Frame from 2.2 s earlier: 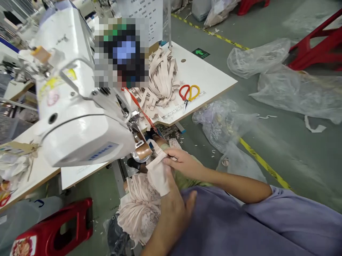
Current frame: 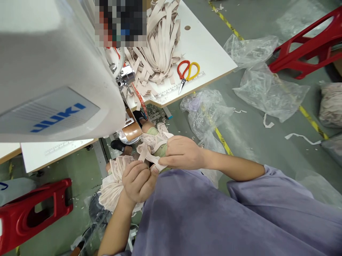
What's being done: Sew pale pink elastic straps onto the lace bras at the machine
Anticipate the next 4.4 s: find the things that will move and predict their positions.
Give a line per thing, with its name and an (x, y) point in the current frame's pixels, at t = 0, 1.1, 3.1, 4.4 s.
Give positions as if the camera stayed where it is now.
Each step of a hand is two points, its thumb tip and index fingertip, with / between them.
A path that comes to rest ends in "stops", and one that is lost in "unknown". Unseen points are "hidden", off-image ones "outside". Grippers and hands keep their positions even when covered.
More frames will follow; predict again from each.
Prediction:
pale pink lace bra: (153, 146) (177, 138) (167, 205) (156, 148)
left hand: (153, 168)/(156, 177) (139, 151)/(139, 144) unknown
right hand: (163, 161)/(161, 164) (228, 108)/(212, 111) (166, 225)/(176, 195) (145, 120)/(148, 121)

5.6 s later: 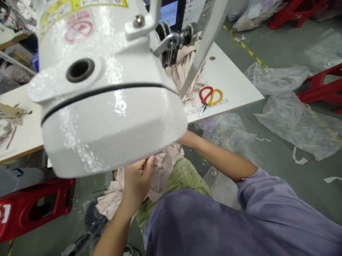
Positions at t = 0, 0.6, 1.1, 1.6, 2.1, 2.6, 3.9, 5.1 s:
pale pink lace bra: (162, 169) (162, 169) (162, 169) (157, 166) (163, 163) (161, 163) (158, 162) (155, 163)
left hand: (152, 157)/(156, 152) (151, 154)/(155, 150) (151, 155)/(155, 150) (141, 161)/(142, 157) (149, 160)/(151, 154) (148, 160)/(148, 150) (143, 157)/(144, 150) (140, 153)/(141, 158)

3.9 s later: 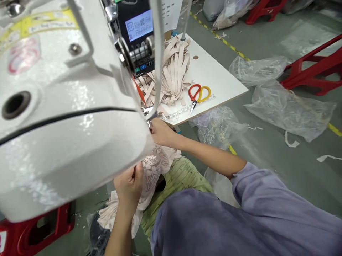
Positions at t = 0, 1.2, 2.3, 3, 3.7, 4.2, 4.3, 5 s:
pale pink lace bra: (153, 167) (149, 169) (163, 167) (166, 172) (162, 186) (168, 165) (167, 166) (165, 176)
pale pink elastic strap: hidden hidden (195, 136) (165, 178) (161, 190) (157, 190) (157, 190) (157, 185)
left hand: (138, 164)/(138, 157) (134, 161)/(135, 165) (132, 177)/(130, 176) (156, 183)/(158, 181) (153, 190)/(155, 190) (152, 191)/(155, 193) (152, 188)/(154, 192) (152, 183)/(155, 183)
right hand: (141, 135)/(142, 133) (141, 133)/(138, 131) (214, 110)/(219, 117) (162, 184)/(162, 178) (166, 197)/(164, 197) (163, 198)/(165, 197) (161, 195)/(165, 196) (159, 191)/(154, 193)

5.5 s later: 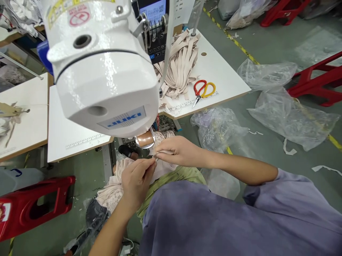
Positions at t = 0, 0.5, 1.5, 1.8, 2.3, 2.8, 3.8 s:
pale pink lace bra: (162, 160) (162, 160) (157, 152) (156, 154) (148, 156) (158, 147) (160, 144)
pale pink elastic strap: (159, 154) (162, 155) (149, 137) (151, 137) (155, 137) hidden hidden
left hand: (153, 164)/(155, 163) (154, 164)/(156, 164) (136, 151)/(145, 144) (140, 150)/(145, 142) (136, 148)/(145, 141) (141, 147)/(144, 138) (140, 147)/(142, 139)
right hand: (158, 155)/(158, 159) (159, 160)/(159, 165) (150, 136)/(155, 139) (148, 139)/(147, 137) (155, 142)/(151, 129) (153, 130)/(145, 129) (150, 130)/(142, 125)

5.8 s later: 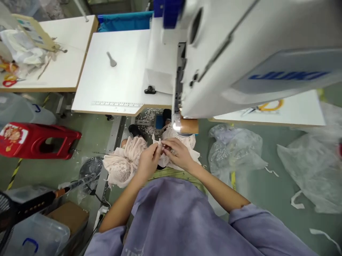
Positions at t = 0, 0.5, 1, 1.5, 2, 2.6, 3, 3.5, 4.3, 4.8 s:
pale pink lace bra: (174, 148) (191, 143) (194, 150) (187, 151) (184, 145) (187, 142) (188, 142) (182, 145) (206, 146) (205, 138)
pale pink elastic strap: (160, 144) (168, 144) (177, 143) (173, 146) (174, 150) (174, 145) (174, 145) (184, 144) (203, 143) hidden
red and yellow scissors: (263, 107) (263, 107) (264, 99) (257, 135) (189, 155) (192, 159) (189, 155) (220, 147) (276, 97) (276, 97)
left hand: (160, 149)/(162, 152) (170, 141)/(167, 148) (178, 143)/(174, 148) (173, 140)/(172, 145) (172, 144)/(175, 148) (174, 137)/(172, 144) (173, 139)/(173, 146) (161, 136)/(161, 131) (199, 149)/(189, 158) (187, 133)/(187, 127)
right hand: (166, 149)/(161, 143) (169, 147)/(165, 148) (276, 101)/(262, 87) (256, 139)/(257, 132) (189, 160)/(187, 149) (189, 167)/(189, 152) (184, 161)/(183, 150) (214, 149)/(211, 143) (211, 163)/(187, 145) (203, 109)/(204, 109)

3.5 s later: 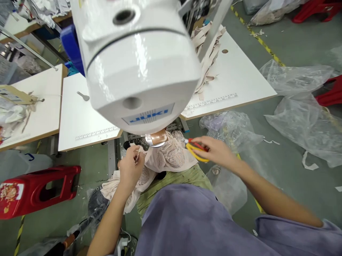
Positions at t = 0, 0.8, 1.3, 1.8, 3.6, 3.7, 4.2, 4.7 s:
pale pink lace bra: (163, 156) (177, 154) (174, 146) (171, 142) (161, 147) (165, 145) (163, 153) (171, 153)
pale pink elastic strap: (160, 157) (173, 152) hidden hidden hidden hidden (181, 140) (188, 173)
red and yellow scissors: (194, 147) (214, 96) stops
left hand: (141, 155)/(141, 150) (172, 158)/(167, 169) (157, 147)/(158, 140) (154, 143)/(153, 137) (147, 143)/(151, 141) (147, 143)/(151, 141) (162, 160)/(157, 151) (162, 165)/(164, 166)
right hand: (193, 150)/(190, 144) (179, 171)/(163, 157) (162, 123)/(164, 122) (159, 117)/(158, 118) unknown

